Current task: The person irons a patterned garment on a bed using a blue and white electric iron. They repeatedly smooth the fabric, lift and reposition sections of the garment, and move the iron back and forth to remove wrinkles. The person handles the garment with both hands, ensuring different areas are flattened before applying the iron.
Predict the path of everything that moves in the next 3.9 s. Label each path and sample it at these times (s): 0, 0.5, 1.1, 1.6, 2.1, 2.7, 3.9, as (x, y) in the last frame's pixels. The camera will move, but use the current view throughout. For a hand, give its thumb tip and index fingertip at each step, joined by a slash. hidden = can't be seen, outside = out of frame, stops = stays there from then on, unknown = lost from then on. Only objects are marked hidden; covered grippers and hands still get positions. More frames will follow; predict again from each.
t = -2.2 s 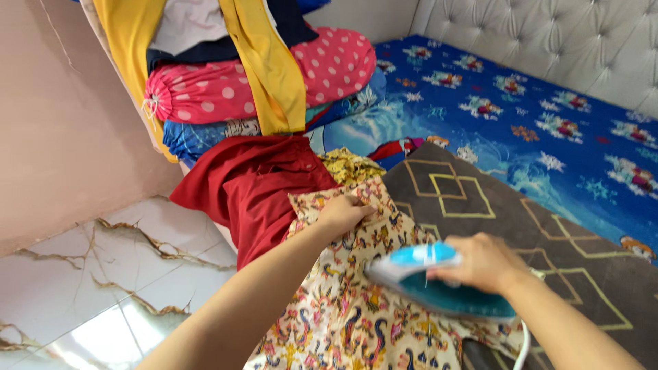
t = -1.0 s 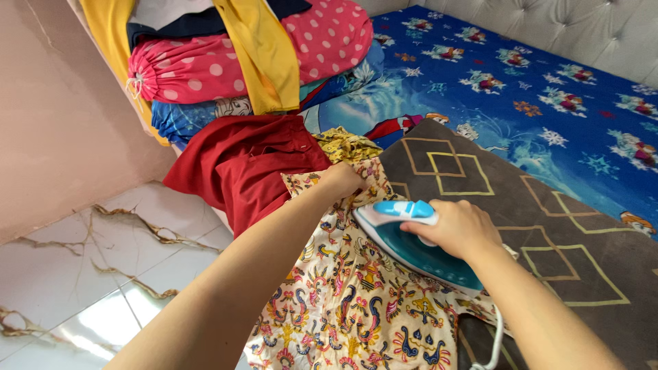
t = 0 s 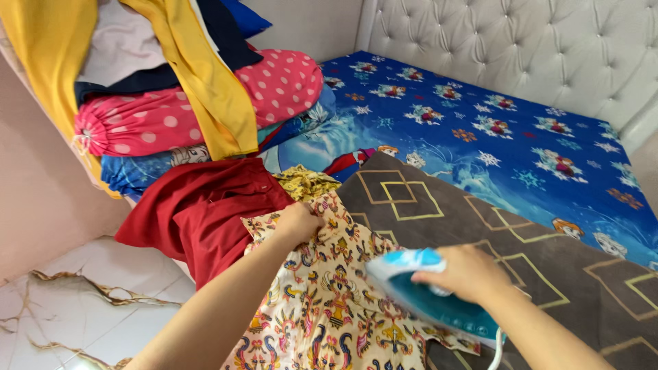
blue and white electric iron: (434, 293) (463, 307) (411, 269) (355, 260) (405, 275) (514, 323) (593, 320)
cream patterned garment: (334, 298) (334, 295) (329, 293) (315, 304) (328, 303) (346, 319) (378, 320)
left hand: (322, 223)/(310, 221) (323, 220)/(311, 219) (319, 208)/(314, 204) (317, 205)/(314, 204) (325, 199)/(321, 198) (373, 224)/(372, 211) (437, 239)/(433, 235)
right hand: (416, 282)/(431, 272) (444, 302)/(459, 290) (394, 269)/(416, 257) (346, 263)/(369, 249) (382, 258)/(399, 250) (482, 283)/(516, 282) outside

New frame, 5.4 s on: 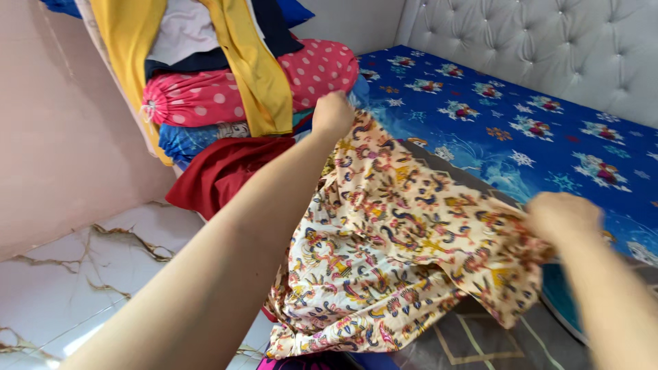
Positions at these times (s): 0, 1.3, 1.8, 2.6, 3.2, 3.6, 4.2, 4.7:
blue and white electric iron: (560, 298) (560, 298) (560, 298) (560, 298) (560, 298) (560, 298) (613, 290) (542, 238)
cream patterned garment: (396, 236) (400, 289) (397, 279) (397, 296) (402, 285) (394, 279) (371, 262) (376, 260)
left hand: (350, 105)/(344, 104) (368, 215)/(374, 205) (332, 228)/(354, 219) (380, 241)/(397, 203) (351, 194)/(349, 191) (367, 194)/(377, 181) (512, 333)/(497, 318) (526, 340)/(506, 332)
right hand: (537, 223)/(544, 217) outside (474, 249)/(475, 222) (407, 273)/(422, 245) (478, 254)/(478, 252) (556, 277)/(585, 258) (593, 275)/(608, 266) (514, 232)/(533, 226)

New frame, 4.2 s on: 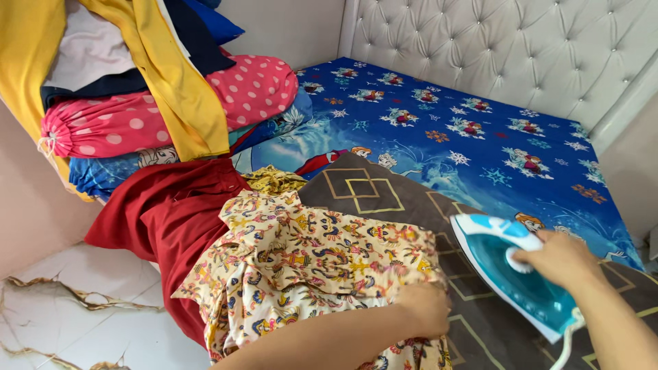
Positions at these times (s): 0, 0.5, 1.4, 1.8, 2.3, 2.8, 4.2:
blue and white electric iron: (514, 270) (444, 233) (418, 284) (393, 273) (422, 259) (422, 267) (372, 264)
cream patterned garment: (319, 272) (319, 271) (333, 297) (328, 316) (335, 305) (331, 298) (302, 284)
left hand: (452, 323)/(440, 310) (458, 328)/(445, 323) (293, 287)/(299, 280) (301, 265)/(306, 239) (284, 217)/(269, 212) (250, 214)/(257, 214) (230, 226)/(233, 231)
right hand: (514, 256)/(526, 246) (441, 226)/(458, 219) (424, 287)/(439, 272) (393, 267)/(401, 261) (413, 248)/(437, 249) (410, 255)/(431, 261) (373, 265)/(386, 251)

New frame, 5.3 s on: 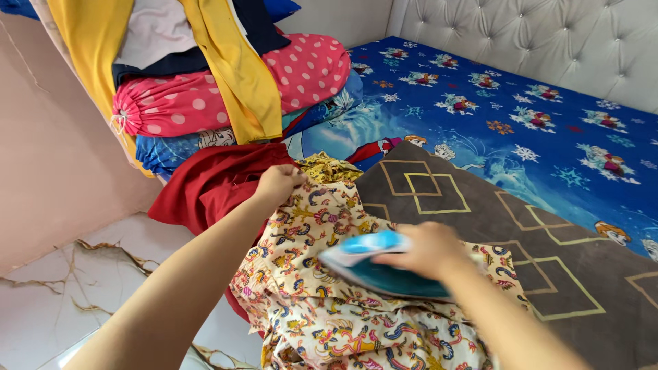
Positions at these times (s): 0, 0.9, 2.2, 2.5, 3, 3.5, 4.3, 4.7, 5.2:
blue and white electric iron: (389, 267) (409, 240) (488, 288) (541, 268) (620, 280) (568, 296) (510, 296) (500, 334) (507, 327)
cream patterned garment: (355, 298) (348, 275) (375, 277) (370, 271) (404, 295) (407, 316) (437, 358) (397, 346) (396, 319)
left hand: (307, 178)/(301, 186) (309, 180)/(305, 188) (294, 208)/(295, 215) (289, 171)/(278, 165) outside outside (419, 287)/(410, 251) (374, 305)/(387, 262) (352, 279)/(355, 230)
right hand: (377, 263)/(396, 246) (389, 225)/(419, 224) (478, 276)/(492, 268) (527, 256)/(552, 252) (598, 265)/(634, 259) (549, 287)/(573, 274) (494, 275)/(526, 274) (494, 333)/(497, 297) (494, 316)/(501, 307)

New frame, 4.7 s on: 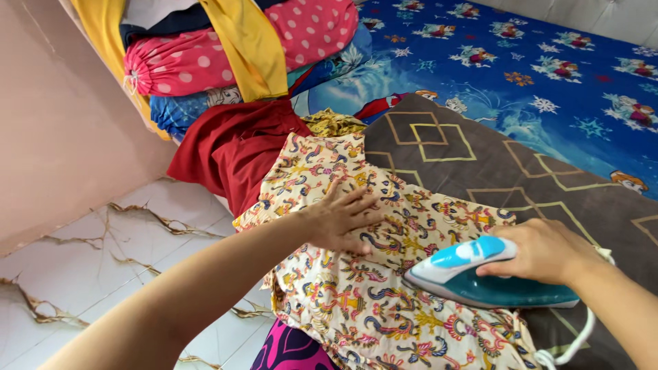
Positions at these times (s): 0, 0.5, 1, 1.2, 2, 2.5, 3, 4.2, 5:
blue and white electric iron: (488, 275) (481, 266) (524, 233) (528, 272) (440, 197) (338, 193) (290, 224) (447, 279) (489, 239)
cream patterned garment: (375, 262) (375, 240) (375, 240) (375, 240) (344, 221) (312, 219) (312, 208) (356, 250) (374, 259)
left hand: (370, 252)/(385, 214) (350, 230)/(354, 186) (364, 227)/(368, 182) (343, 242)/(365, 190) (300, 177)/(283, 156) (285, 152)/(281, 155) (284, 153)/(279, 164) (279, 157)/(278, 157) (297, 158)/(293, 154)
right hand: (482, 273)/(489, 244) (484, 259)/(492, 253) (492, 211)/(524, 223) (503, 282)/(509, 264) (424, 204)/(456, 201) (367, 212)/(397, 196) (351, 241)/(369, 216) (464, 272)/(482, 261) (481, 226)/(515, 223)

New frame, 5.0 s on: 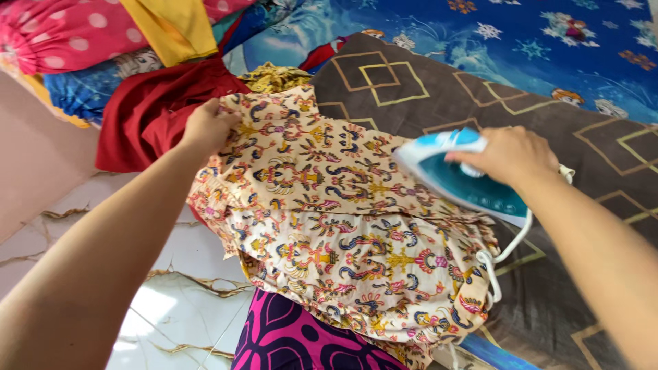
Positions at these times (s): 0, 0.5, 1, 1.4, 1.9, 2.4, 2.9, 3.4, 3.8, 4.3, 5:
blue and white electric iron: (463, 175) (382, 206) (235, 194) (354, 160) (475, 183) (542, 175) (513, 153) stops
cream patterned garment: (339, 216) (328, 224) (316, 225) (321, 215) (333, 214) (341, 208) (353, 200) (352, 170) (374, 148) (354, 162) (384, 143)
left hand: (239, 115)/(234, 111) (229, 104)/(227, 105) (242, 118)/(235, 113) (255, 144)/(233, 108) (258, 155)/(244, 140) (259, 128)/(258, 126) (236, 129)/(229, 122) (254, 71)/(261, 78) (290, 39)/(289, 24) (257, 153)/(249, 119) (219, 69)/(221, 63)
right hand: (445, 162)/(477, 155) (404, 200)/(424, 172) (323, 190)/(348, 168) (386, 136)/(421, 141) (473, 153)/(509, 155) (530, 151)/(556, 136) (444, 165)/(443, 147) (459, 131)/(445, 124) (465, 85)/(465, 53) (418, 273)/(397, 232) (529, 151)/(529, 146)

